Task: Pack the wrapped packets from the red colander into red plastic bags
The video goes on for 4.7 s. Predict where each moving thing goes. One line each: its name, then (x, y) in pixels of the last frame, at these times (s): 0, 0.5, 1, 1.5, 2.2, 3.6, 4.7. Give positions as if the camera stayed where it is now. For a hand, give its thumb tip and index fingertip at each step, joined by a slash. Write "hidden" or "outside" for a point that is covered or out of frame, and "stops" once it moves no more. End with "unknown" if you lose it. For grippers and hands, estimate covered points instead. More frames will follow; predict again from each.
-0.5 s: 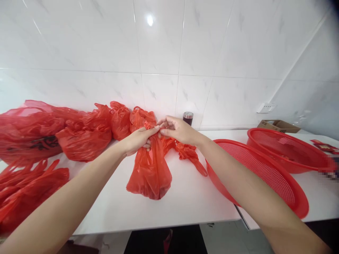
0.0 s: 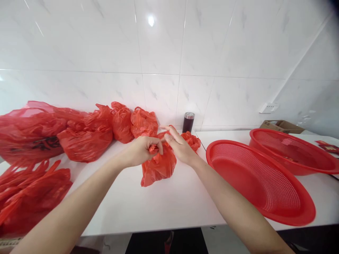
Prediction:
small filled red plastic bag: (158, 165) (157, 183) (165, 186) (165, 186) (163, 186) (162, 183) (157, 177)
left hand: (155, 153)/(160, 155) (141, 161)/(147, 162) (165, 173)/(160, 172) (159, 170)/(165, 165) (159, 168)/(160, 165) (147, 167)/(146, 167) (133, 160)/(136, 162)
right hand: (166, 137)/(160, 130) (172, 154)/(173, 158) (170, 161)/(174, 168) unknown

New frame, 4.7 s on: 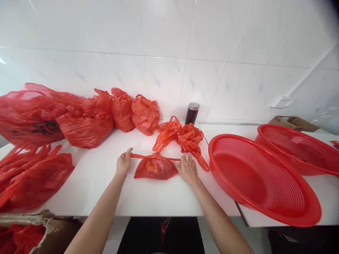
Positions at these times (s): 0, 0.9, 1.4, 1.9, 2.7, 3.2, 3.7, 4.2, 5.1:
small filled red plastic bag: (156, 167) (107, 171) hidden hidden (100, 158) stops
thin red plastic bag: (192, 143) (192, 143) (192, 143) (192, 143) (192, 143) (195, 142) (183, 169) (167, 175) (188, 194)
red plastic colander: (300, 148) (300, 148) (300, 148) (300, 148) (300, 148) (300, 148) (300, 148) (300, 148) (243, 161)
left hand: (132, 149)/(135, 151) (117, 158)/(117, 159) (103, 151)/(100, 146) (182, 173)/(181, 171) (179, 175)/(181, 173) (173, 164)/(168, 154) (156, 158)/(153, 162) (147, 153)/(146, 157) (160, 186)/(159, 191)
right hand: (175, 162)/(181, 162) (182, 160)/(185, 160) (182, 186)/(182, 185) (288, 214)/(284, 212) (212, 157)/(210, 153) (208, 156)/(208, 157) (212, 172)/(214, 175) (182, 188)/(173, 173) (221, 148)/(220, 141)

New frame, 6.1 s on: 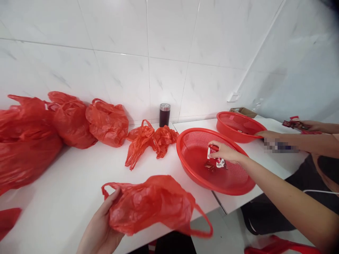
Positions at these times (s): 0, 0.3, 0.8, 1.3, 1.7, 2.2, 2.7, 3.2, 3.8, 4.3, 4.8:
thin red plastic bag: (154, 205) (152, 191) (134, 196) (129, 196) (129, 197) (114, 194) (123, 203) (107, 202) (104, 199) (129, 207) (127, 200)
bunch of wrapped packets: (216, 158) (186, 157) (141, 202) (137, 195) (133, 200) (103, 210) hidden hidden hidden hidden hidden
small red wrapped packet: (209, 167) (209, 167) (209, 167) (183, 168) (156, 169) (104, 202) hidden hidden hidden hidden hidden
left hand: (125, 192)/(129, 191) (132, 186)/(137, 182) (112, 193)/(120, 186) (101, 209)/(97, 195) (97, 205)/(102, 199) (57, 203)/(63, 184) (29, 195)/(23, 201) (114, 163)/(114, 146) (115, 168)/(120, 170) (115, 170)/(127, 160) (93, 205)/(103, 200)
right hand: (209, 156)/(207, 148) (178, 157)/(183, 147) (138, 218)/(130, 195) unknown

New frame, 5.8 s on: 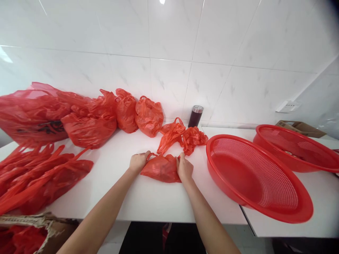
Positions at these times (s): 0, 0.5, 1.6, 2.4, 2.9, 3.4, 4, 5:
thin red plastic bag: (162, 169) (167, 171) (170, 171) outside outside outside hidden hidden
left hand: (152, 159)/(150, 157) (158, 159)/(155, 159) (152, 151)/(154, 146) outside outside outside (57, 178)/(55, 180) unknown
right hand: (177, 157)/(179, 158) (179, 156)/(181, 158) (185, 155)/(186, 156) (178, 158)/(182, 157) (77, 212)/(81, 198) (81, 206)/(84, 202) (80, 203)/(83, 204) (80, 205)/(83, 207)

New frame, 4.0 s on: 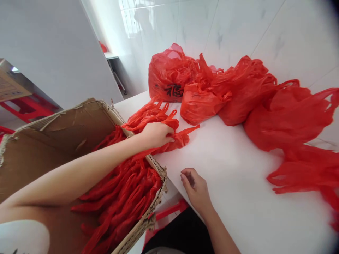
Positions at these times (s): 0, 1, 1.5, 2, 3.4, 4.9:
small tied red plastic bag: (153, 124) (153, 124) (153, 124) (153, 124) (153, 124) (90, 178)
right hand: (183, 175)/(182, 175) (182, 176)/(181, 177) (182, 176)/(181, 176) (173, 172)/(172, 161) (165, 176)/(164, 173) (165, 176)/(165, 173)

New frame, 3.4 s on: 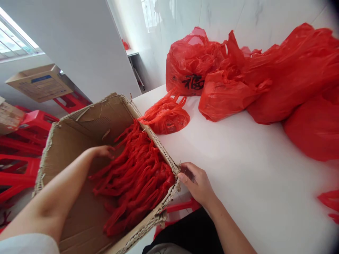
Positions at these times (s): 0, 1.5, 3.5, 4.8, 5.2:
small tied red plastic bag: (171, 121) (110, 165) hidden hidden hidden
small tied red plastic bag: (163, 111) (163, 111) (113, 155) hidden hidden
small tied red plastic bag: (158, 107) (158, 107) (158, 107) (146, 95) (131, 112)

